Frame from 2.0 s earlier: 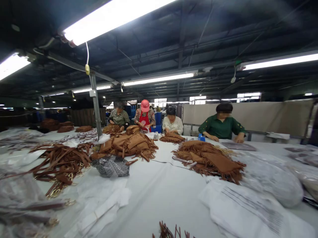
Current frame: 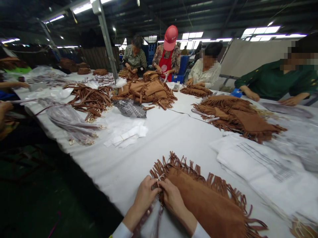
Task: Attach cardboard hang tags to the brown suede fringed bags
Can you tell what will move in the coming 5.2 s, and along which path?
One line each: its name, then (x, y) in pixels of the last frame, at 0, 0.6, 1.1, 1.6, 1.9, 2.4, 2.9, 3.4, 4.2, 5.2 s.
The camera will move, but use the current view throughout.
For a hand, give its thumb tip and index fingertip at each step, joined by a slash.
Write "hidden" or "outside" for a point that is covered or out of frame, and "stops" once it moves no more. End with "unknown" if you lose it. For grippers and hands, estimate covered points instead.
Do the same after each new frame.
brown suede fringed bag: (205, 201) (206, 201) (205, 201) (204, 204) (198, 206) (200, 212) (198, 211) (198, 212) (199, 212) (195, 216)
left hand: (159, 186)/(160, 185) (160, 184)/(161, 189) (159, 183)/(161, 189) (141, 162)/(138, 164) (153, 188)/(148, 186) (156, 202)/(151, 203) (153, 206)/(152, 203) (152, 202)/(152, 202) (151, 206)/(151, 198) (144, 206)/(144, 203)
right hand: (163, 188)/(155, 185) (163, 180)/(163, 186) (168, 176)/(167, 184) (175, 185)/(172, 183) (229, 226)/(226, 223) outside outside outside outside unknown

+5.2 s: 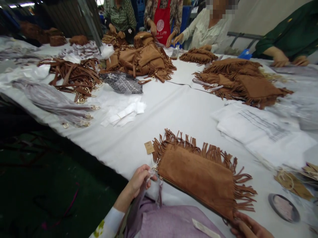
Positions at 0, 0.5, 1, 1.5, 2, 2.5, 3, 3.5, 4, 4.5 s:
brown suede fringed bag: (198, 177) (200, 193) (202, 208) (205, 213) (207, 214) (209, 215) (212, 219) (214, 221) (214, 218) (212, 216)
cardboard hang tag with string: (149, 147) (149, 147) (149, 147) (149, 147) (148, 163) (152, 172) (152, 176) (153, 177) stops
left hand: (150, 175)/(150, 172) (151, 190)/(153, 189) (153, 195)/(153, 194) (155, 198)/(156, 191) (153, 193)/(156, 191) (156, 188)/(157, 190) (161, 188)/(160, 185) (158, 184)/(156, 185) (160, 185)/(158, 189) (162, 184)/(159, 186)

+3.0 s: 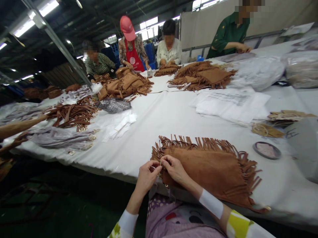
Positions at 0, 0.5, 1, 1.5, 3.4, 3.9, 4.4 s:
brown suede fringed bag: (206, 172) (208, 172) (208, 172) (207, 171) hidden (198, 136) (199, 143)
cardboard hang tag with string: (156, 168) (156, 168) (158, 169) (157, 170) hidden (167, 142) hidden

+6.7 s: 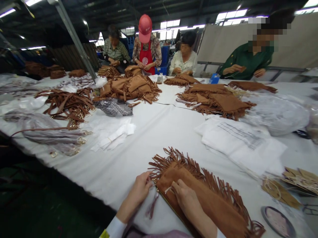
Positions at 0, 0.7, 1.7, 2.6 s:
left hand: (152, 183)/(156, 175) (159, 177)/(158, 180) stops
right hand: (175, 187)/(173, 190) (175, 182)/(173, 187) (162, 177)/(162, 184) (159, 177)/(159, 183)

